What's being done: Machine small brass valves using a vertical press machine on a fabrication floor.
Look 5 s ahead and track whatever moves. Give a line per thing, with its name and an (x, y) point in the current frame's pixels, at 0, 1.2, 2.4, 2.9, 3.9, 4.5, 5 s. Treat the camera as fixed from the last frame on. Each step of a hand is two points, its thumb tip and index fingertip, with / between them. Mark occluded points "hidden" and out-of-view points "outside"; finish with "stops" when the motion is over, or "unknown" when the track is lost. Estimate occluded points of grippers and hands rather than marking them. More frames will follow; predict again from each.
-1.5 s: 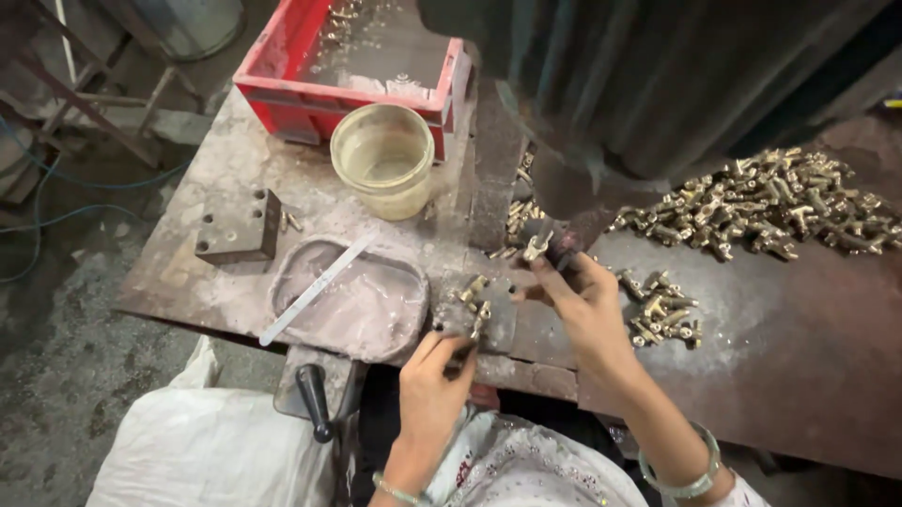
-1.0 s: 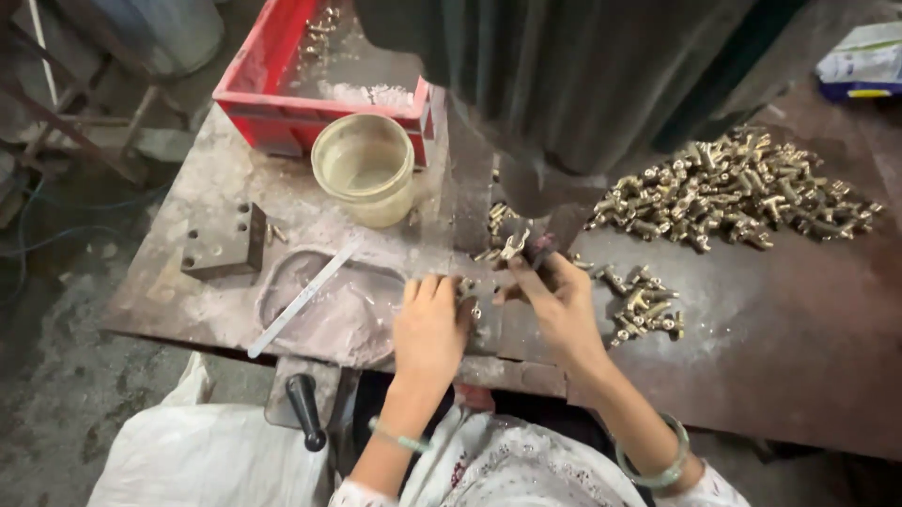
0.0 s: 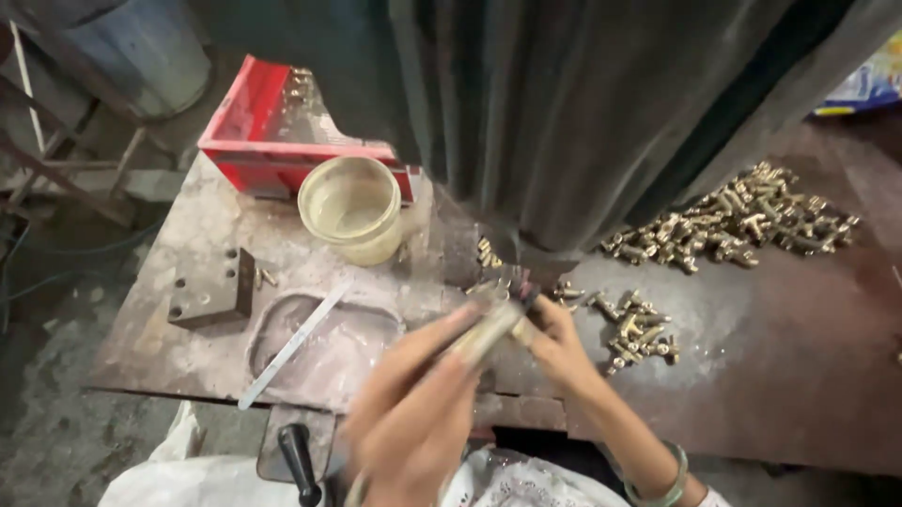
small brass valve: (502, 292) hidden (436, 330) stops
small brass valve: hidden (505, 305) (496, 279) (506, 273) (496, 277) (501, 281) (501, 283)
small brass valve: hidden hidden (509, 382) (495, 369) (469, 345) stops
dark purple rag: (521, 289) (526, 305) (460, 291) (469, 283) (459, 276) (481, 260) (473, 269)
left hand: (478, 330)/(463, 285) (496, 326)/(488, 298) (508, 394)/(503, 359) (463, 357)/(464, 334) (535, 320)/(530, 316) (356, 382)/(368, 366) (384, 388)/(384, 376)
right hand: (512, 310)/(504, 299) (505, 331)/(498, 309) (464, 318)/(496, 318) (468, 313)/(459, 290) (449, 303)/(453, 294) (469, 263)/(476, 286) (461, 270)/(471, 290)

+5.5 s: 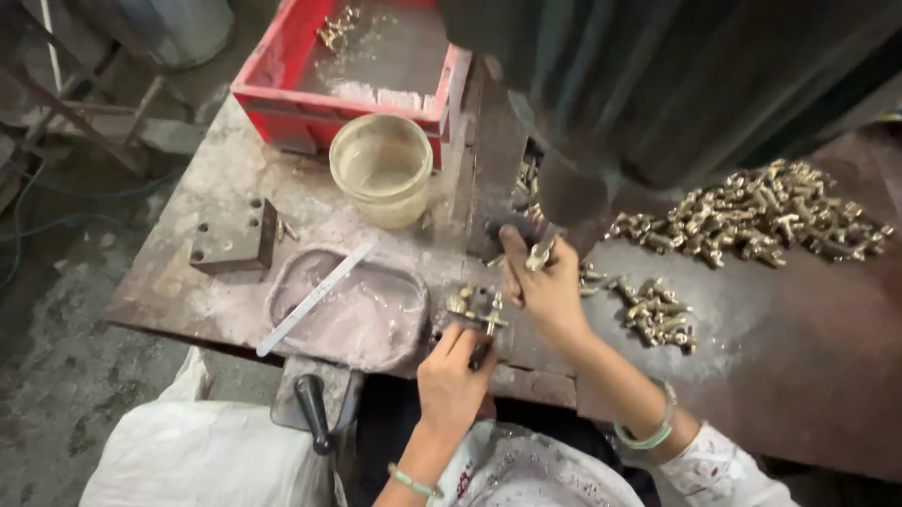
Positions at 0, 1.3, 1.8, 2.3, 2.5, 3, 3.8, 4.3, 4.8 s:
small brass valve: (461, 301) (472, 308) (431, 217) (388, 123) hidden hidden hidden hidden hidden
small brass valve: (540, 252) (528, 267) (549, 273) (461, 310) stops
small brass valve: (493, 313) (493, 313) (493, 313) (500, 330) (502, 336) (537, 264) (540, 262) (548, 258) (548, 257)
small brass valve: hidden hidden hidden hidden hidden hidden hidden (546, 369) (516, 347)
dark purple rag: (513, 232) (501, 246) (533, 252) (501, 327) (526, 326) (510, 249) (505, 259) stops
left hand: (492, 350)/(485, 341) (467, 318)/(454, 288) (481, 297)/(482, 281) (395, 249)/(390, 219) (479, 327)/(470, 304) (519, 303)/(490, 250) (645, 352)/(665, 340) (545, 369)/(547, 342) (503, 347)/(518, 318)
right hand: (506, 235)/(509, 258) (499, 248)/(509, 290) (525, 288)/(521, 284) (528, 367)/(518, 352) (517, 348)/(520, 327) (502, 253)/(500, 260) (503, 258)/(503, 265) (503, 284)/(530, 302) (502, 278)/(505, 288)

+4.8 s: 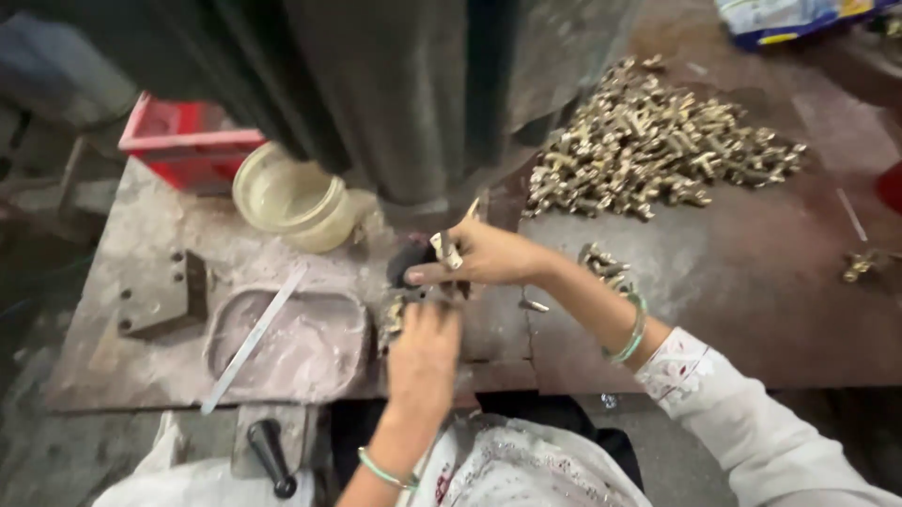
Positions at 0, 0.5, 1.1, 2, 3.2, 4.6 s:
small brass valve: (390, 323) (390, 323) (390, 323) (390, 323) (392, 304) (258, 236)
small brass valve: (445, 249) (459, 250) (439, 252) (450, 251) (450, 255) (403, 306)
small brass valve: (461, 339) (437, 326) (437, 326) (437, 326) hidden hidden
dark purple rag: (413, 262) (418, 249) (424, 234) (425, 235) (421, 256) (437, 326)
left hand: (445, 342)/(454, 311) (495, 377)/(508, 360) (328, 368)/(327, 354) (401, 339)/(388, 332) (380, 326)/(323, 313) (263, 254)/(244, 228)
right hand: (411, 279)/(422, 287) (417, 234)/(431, 245) (412, 240)/(410, 249) (414, 241)/(420, 256) (406, 272)/(415, 266) (458, 364)/(437, 342)

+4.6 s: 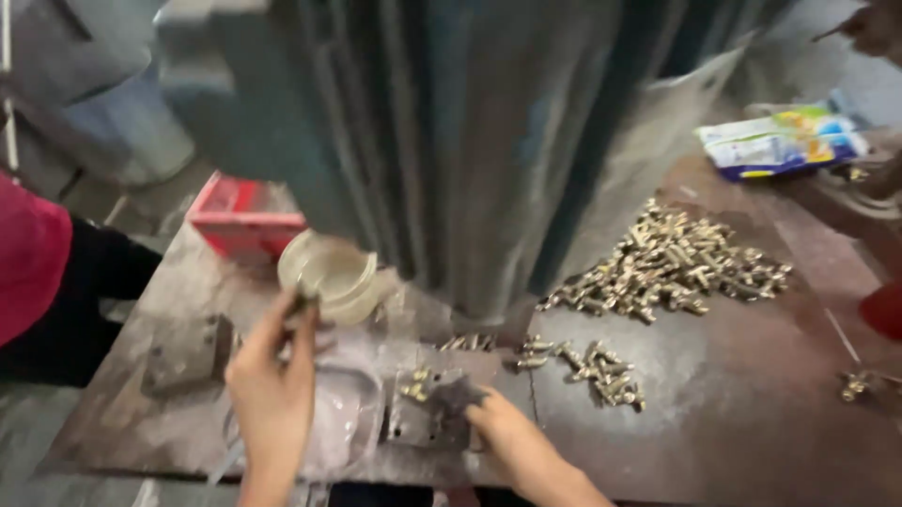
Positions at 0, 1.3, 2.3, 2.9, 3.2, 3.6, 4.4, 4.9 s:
dark purple rag: (454, 399) (484, 345) (485, 338) (487, 335) (475, 330) (474, 332) (486, 330) (480, 327)
handful of brass valves: hidden hidden (577, 278) (577, 278) (577, 278) (582, 276) (576, 349) (578, 334)
left hand: (310, 315)/(296, 289) (323, 316)/(296, 293) (636, 387)/(623, 363) (588, 384)/(571, 349) (633, 301)/(621, 249) (622, 316)/(618, 275) (633, 430)/(649, 396) (642, 326)/(626, 275)
right hand: (471, 440)/(452, 415) (467, 355)/(467, 355) (474, 351)/(474, 351) (474, 351)/(474, 349) (476, 356)/(484, 348) (469, 352)/(481, 347) (472, 347)/(470, 335) (472, 348)/(472, 342)

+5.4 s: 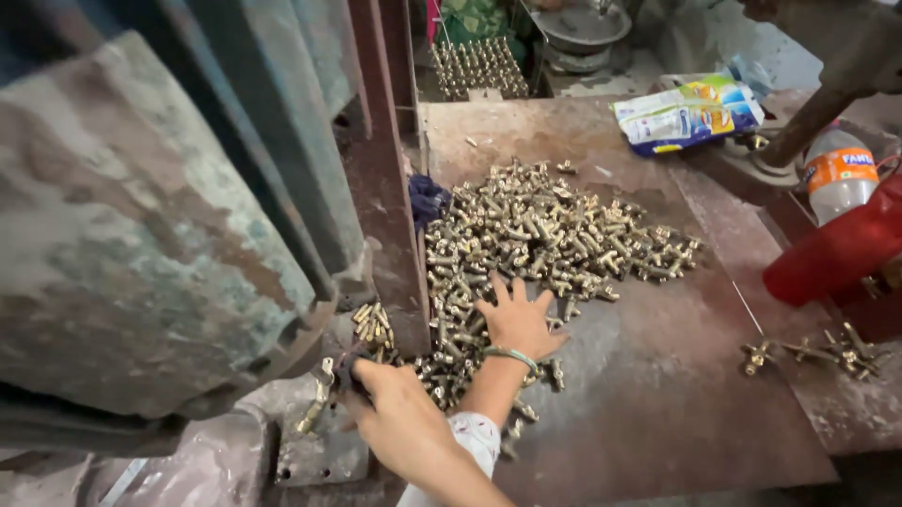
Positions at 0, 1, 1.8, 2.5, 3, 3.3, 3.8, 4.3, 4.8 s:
handful of brass valves: (493, 345) (497, 388) (500, 374) (503, 389) (507, 388) (510, 391) (504, 378) (485, 368) (494, 373)
left hand: (562, 337)/(545, 297) (514, 389)/(482, 335) (521, 323)/(497, 290) (519, 340)/(487, 300) (509, 330)/(496, 297) (507, 365)/(504, 339) (534, 414)/(518, 362) (556, 440)/(572, 402) (527, 322)/(520, 303)

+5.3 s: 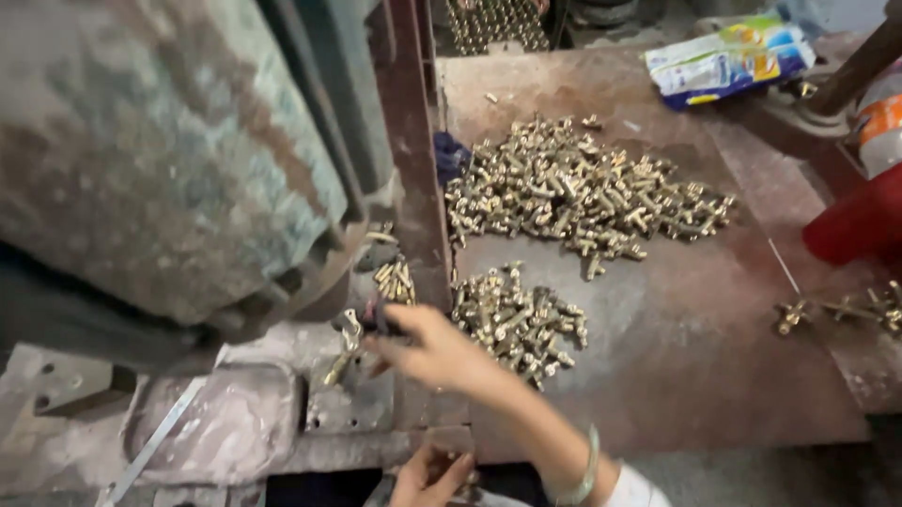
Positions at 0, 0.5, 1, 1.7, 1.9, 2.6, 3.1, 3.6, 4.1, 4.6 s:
small brass valve: (454, 472) (427, 446) (374, 396) hidden hidden hidden (305, 416) stops
small brass pin: hidden hidden hidden hidden (347, 417) hidden hidden (294, 434) (334, 432) hidden
left hand: (465, 463)/(461, 449) (378, 423)/(393, 383) (368, 434)/(389, 392) (371, 429)/(382, 394) (346, 423)/(342, 398) (347, 437)/(351, 423) (261, 404)/(266, 392) (295, 447)/(287, 431) (336, 447)/(326, 435) (363, 423)/(341, 393)
right hand: (367, 343)/(359, 334) (367, 332)/(359, 327) (370, 330)/(373, 330) (361, 337)/(352, 330) (362, 340)/(347, 330) (355, 350)/(349, 347) (355, 348)/(351, 349) (356, 345)/(349, 341) (356, 350)/(353, 352) (362, 349)/(355, 350)

